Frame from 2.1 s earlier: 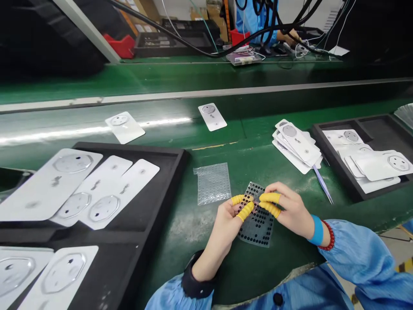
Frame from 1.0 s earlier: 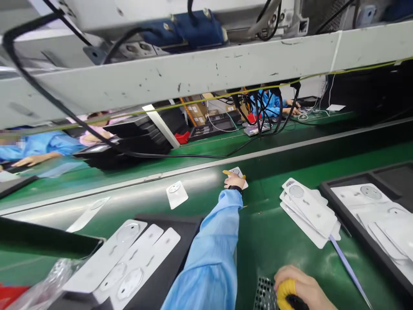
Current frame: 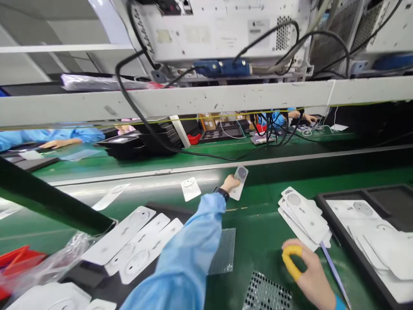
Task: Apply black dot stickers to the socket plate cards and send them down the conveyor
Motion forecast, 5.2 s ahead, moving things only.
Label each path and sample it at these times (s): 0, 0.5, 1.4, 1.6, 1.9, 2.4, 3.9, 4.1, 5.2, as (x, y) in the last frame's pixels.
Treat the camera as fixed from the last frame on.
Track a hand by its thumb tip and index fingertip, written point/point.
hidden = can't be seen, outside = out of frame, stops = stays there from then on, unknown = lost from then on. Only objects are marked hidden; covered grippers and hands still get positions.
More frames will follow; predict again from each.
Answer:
clear sheet of black dot stickers: (267, 294) (267, 294) (267, 294) (267, 294) (270, 304) outside outside outside outside
white socket plate card: (253, 228) (266, 286) (264, 296) (264, 297) outside (221, 282) outside stops
right hand: (288, 257)/(286, 260) (276, 272)/(275, 274) (269, 292)/(286, 261) (268, 294)/(286, 259) (268, 290)/(275, 266) (286, 288)/(283, 285) (261, 303)/(257, 297) (263, 300)/(256, 296) (277, 300)/(263, 304)

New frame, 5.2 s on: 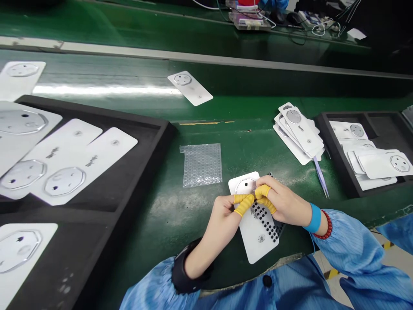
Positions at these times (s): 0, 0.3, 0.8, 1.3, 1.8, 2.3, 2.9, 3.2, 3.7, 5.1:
clear sheet of black dot stickers: (267, 216) (267, 215) (267, 205) (270, 198) (263, 173) stops
white socket plate card: (254, 217) (254, 217) (254, 217) (212, 189) (246, 216) (245, 213) (246, 215) (250, 224) (249, 229) (253, 237)
left hand: (260, 200)/(257, 213) (260, 200)/(256, 209) (255, 197)/(255, 207) (224, 189)/(214, 177) (244, 216)/(247, 224) (252, 220)/(258, 201) (251, 224)/(260, 215) (256, 226)/(255, 234) (261, 226)/(256, 240) (254, 229)/(248, 240)
right hand: (269, 199)/(257, 203) (261, 197)/(256, 197) (264, 203)/(256, 205) (268, 184)/(269, 184) (250, 203)/(247, 205) (252, 207)/(261, 179) (255, 209)/(264, 183) (253, 205)/(260, 185) stops

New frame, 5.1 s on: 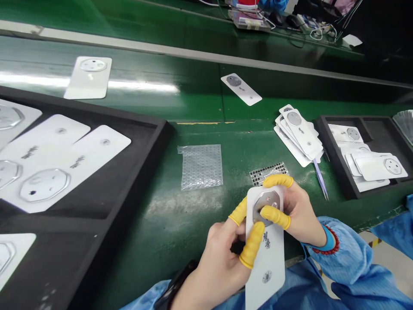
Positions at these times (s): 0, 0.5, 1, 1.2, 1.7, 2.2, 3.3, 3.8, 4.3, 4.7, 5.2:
white socket plate card: (265, 244) (268, 247) (267, 244) (266, 242) (264, 245) (263, 242) (261, 239) (276, 197) (373, 167) stops
left hand: (260, 234)/(255, 245) (256, 238)/(251, 252) (256, 241)/(253, 250) (259, 237)/(257, 244) (256, 233)/(255, 241) (257, 228)/(252, 244) (260, 218)/(258, 213) (240, 197)/(239, 193) unknown
right hand: (260, 212)/(266, 189) (264, 216)/(267, 190) (260, 218)/(260, 192) (260, 212)/(261, 189) (260, 212)/(258, 189) (260, 213)/(257, 191) (269, 206)/(255, 189) (317, 171)/(309, 153) (398, 168)/(403, 156) outside outside/(400, 258)

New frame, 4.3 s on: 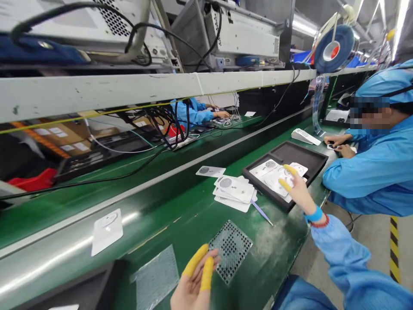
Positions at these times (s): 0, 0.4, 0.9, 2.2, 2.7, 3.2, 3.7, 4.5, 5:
clear sheet of black dot stickers: (229, 251) (229, 251) (229, 251) (226, 246) (237, 246) (218, 262) (216, 272) stops
white socket plate card: (211, 171) (211, 171) (211, 171) (205, 157) (157, 258) (211, 298) stops
right hand: (278, 179)/(282, 168) (259, 266)/(252, 220) (258, 290)/(236, 255) (244, 246)/(235, 226) (243, 236)/(239, 235) (224, 240)/(217, 234) (215, 268)/(213, 273) (220, 270)/(217, 278) (225, 264)/(214, 275)

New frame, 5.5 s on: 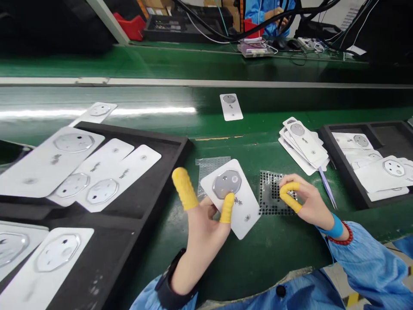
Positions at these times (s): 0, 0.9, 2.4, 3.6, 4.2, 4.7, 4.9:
clear sheet of black dot stickers: (276, 194) (276, 194) (276, 194) (284, 209) (271, 206) (269, 205) (279, 200)
white socket plate card: (265, 228) (259, 218) (262, 224) (249, 216) (263, 237) (263, 237) (242, 209)
right hand: (281, 197)/(280, 200) (264, 213)/(274, 188) (262, 209)/(262, 187) (294, 194)/(291, 189) (270, 209)/(264, 216) (273, 207)/(268, 211) (283, 198)/(282, 201)

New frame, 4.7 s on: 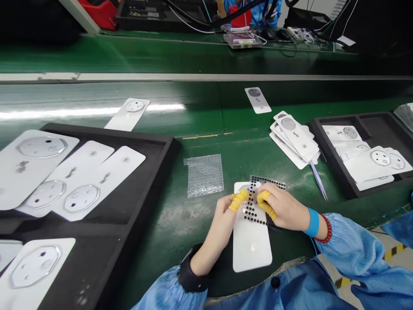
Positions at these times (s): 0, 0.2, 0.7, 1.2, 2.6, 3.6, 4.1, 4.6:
clear sheet of black dot stickers: (263, 201) (272, 197) (278, 190) stops
white socket plate card: (250, 227) (234, 209) (252, 222) (253, 218) (363, 160) (370, 163) stops
white socket plate card: (258, 100) (258, 100) (258, 100) (258, 100) (258, 100) (276, 89) (276, 87) hidden
left hand: (250, 197)/(246, 202) (236, 198)/(225, 179) (248, 222)/(251, 217) (244, 224)/(256, 225) unknown
right hand: (267, 204)/(261, 208) (276, 194)/(274, 198) (254, 204)/(252, 206) (254, 206)/(255, 183) (393, 156)/(386, 154) (288, 190)/(283, 187) (295, 183)/(286, 174) (297, 182)/(292, 170)

